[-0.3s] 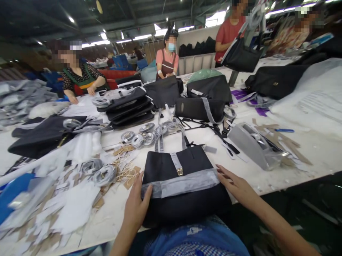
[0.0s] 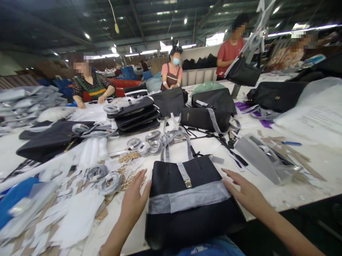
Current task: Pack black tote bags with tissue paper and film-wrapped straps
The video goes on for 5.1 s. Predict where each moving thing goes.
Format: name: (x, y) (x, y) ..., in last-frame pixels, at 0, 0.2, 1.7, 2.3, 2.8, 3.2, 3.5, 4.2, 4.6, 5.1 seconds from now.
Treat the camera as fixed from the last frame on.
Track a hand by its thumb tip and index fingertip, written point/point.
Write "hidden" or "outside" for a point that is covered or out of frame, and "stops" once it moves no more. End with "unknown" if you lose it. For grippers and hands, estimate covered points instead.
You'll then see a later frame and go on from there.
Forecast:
black tote bag with film-wrapped handles: (190, 199) (190, 198) (186, 162) (189, 170) (188, 166) (188, 167) (188, 168) (188, 169) (188, 170) (186, 179)
coiled film-wrapped strap: (174, 136) (174, 136) (174, 136) (174, 136) (174, 136) (174, 136) (174, 136) (174, 136) (174, 136) (179, 132)
left hand: (151, 181)/(148, 170) (161, 156)/(162, 148) (183, 117)/(182, 126) (183, 110)/(183, 121) (181, 117)/(183, 115) (181, 115)/(183, 116) (183, 124)/(185, 119) (185, 109)/(187, 119) (185, 115)/(185, 118) (178, 133)/(175, 132)
right hand: (223, 179)/(221, 169) (211, 160)/(207, 153) (196, 123)/(194, 121) (192, 122)/(189, 121) (192, 122)/(190, 122) (197, 119)/(192, 122) (198, 119)/(193, 121) (198, 117)/(196, 117) (190, 120)/(187, 118) (188, 127)/(187, 124)

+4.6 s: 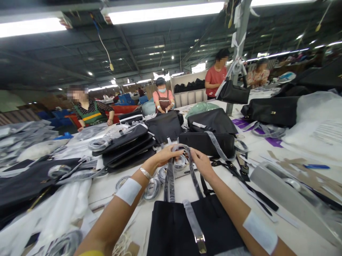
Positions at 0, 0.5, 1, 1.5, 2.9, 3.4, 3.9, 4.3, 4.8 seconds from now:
black tote bag with film-wrapped handles: (200, 236) (199, 247) (197, 239) (197, 237) hidden outside outside outside outside
coiled film-wrapped strap: (179, 163) (180, 161) (177, 162) (179, 161) hidden (213, 213) (209, 207) stops
left hand: (184, 148)/(185, 151) (178, 168)/(175, 166) unknown
right hand: (190, 152)/(187, 149) (189, 159)/(188, 153) (187, 165)/(185, 162) (191, 161)/(187, 156) unknown

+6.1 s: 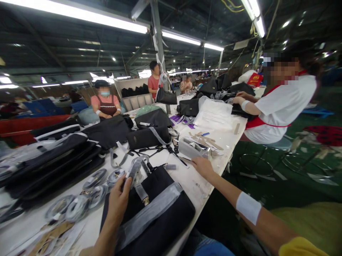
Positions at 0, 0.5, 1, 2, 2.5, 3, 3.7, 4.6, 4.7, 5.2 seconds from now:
black tote bag with film-wrapped handles: (150, 212) hidden hidden (146, 217) (149, 216) (148, 219) (149, 214) (150, 213) (150, 214) (148, 217)
coiled film-wrapped strap: (136, 169) hidden hidden (140, 169) (147, 168) (145, 171) (145, 168) (148, 167) (147, 168) (140, 170)
small white and brown paper strip: (186, 161) (187, 168) (172, 162) (140, 176) (138, 175) (136, 182) (142, 180) (144, 177) (144, 179) (137, 174)
right hand: (192, 163)/(193, 163) (194, 173)/(195, 174) (174, 169)/(172, 168) (138, 178)/(137, 181) (144, 177)/(143, 185) (144, 178)/(142, 186) (144, 180)/(142, 179) (146, 178)/(147, 183) (147, 178)/(147, 184) (138, 173)/(140, 176)

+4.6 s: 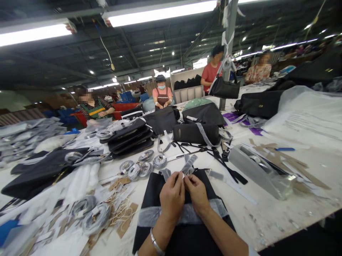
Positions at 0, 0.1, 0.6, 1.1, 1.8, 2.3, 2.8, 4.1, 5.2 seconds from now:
coiled film-wrapped strap: (188, 166) (187, 167) (180, 167) (173, 162) (178, 163) (175, 163) hidden (183, 161) (171, 154)
small white and brown paper strip: (182, 175) (182, 176) (177, 170) (173, 155) (174, 163) (172, 162) hidden (180, 168) (164, 145)
left hand: (181, 182)/(183, 172) (181, 184)/(183, 172) (177, 169)/(178, 170) (172, 152)/(172, 156) (176, 163)/(175, 161) (172, 163)/(172, 161) unknown
right hand: (184, 177)/(184, 182) (185, 177)/(183, 182) (178, 169)/(179, 171) (177, 153)/(179, 157) (275, 169)/(280, 172) (307, 176)/(302, 178) (285, 191)/(281, 193) (181, 169)/(179, 170) (191, 175)/(189, 172)

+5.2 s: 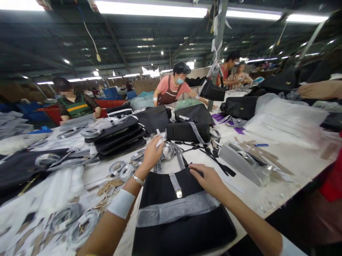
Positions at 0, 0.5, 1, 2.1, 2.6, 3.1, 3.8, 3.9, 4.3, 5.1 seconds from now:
black tote bag with film-wrapped handles: (182, 209) (179, 203) (183, 210) hidden (180, 210) (180, 210) (180, 210) (180, 210) (180, 210) (188, 206)
long white packing sheet: hidden hidden hidden hidden hidden hidden (220, 190) (257, 225) (258, 211) (245, 168)
left hand: (164, 144)/(164, 138) (168, 150)/(166, 149) (166, 156)/(168, 153) outside unknown
right hand: (191, 170)/(188, 168) (198, 196)/(195, 184) (210, 198)/(205, 183) unknown

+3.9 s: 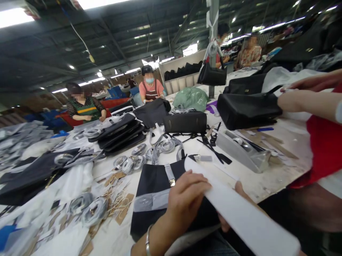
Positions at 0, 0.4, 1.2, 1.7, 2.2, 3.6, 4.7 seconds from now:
black tote bag with film-wrapped handles: (168, 199) (168, 199) (179, 194) (179, 194) (180, 196) (176, 193) (177, 193)
long white packing sheet: (238, 210) (247, 196) (238, 153) (207, 150) (209, 155) (201, 171) (210, 190)
left hand: (201, 190)/(211, 187) (191, 172)/(202, 167) (198, 167)/(199, 169) (196, 168)/(199, 169) (196, 168)/(199, 167) (194, 165)/(196, 166) (195, 167)/(195, 167)
right hand: (237, 182)/(216, 204) (236, 174)/(231, 162) (227, 153)/(223, 161) (205, 153)/(204, 150) (204, 159)/(204, 158) (212, 202)/(207, 207) (222, 202)/(227, 217)

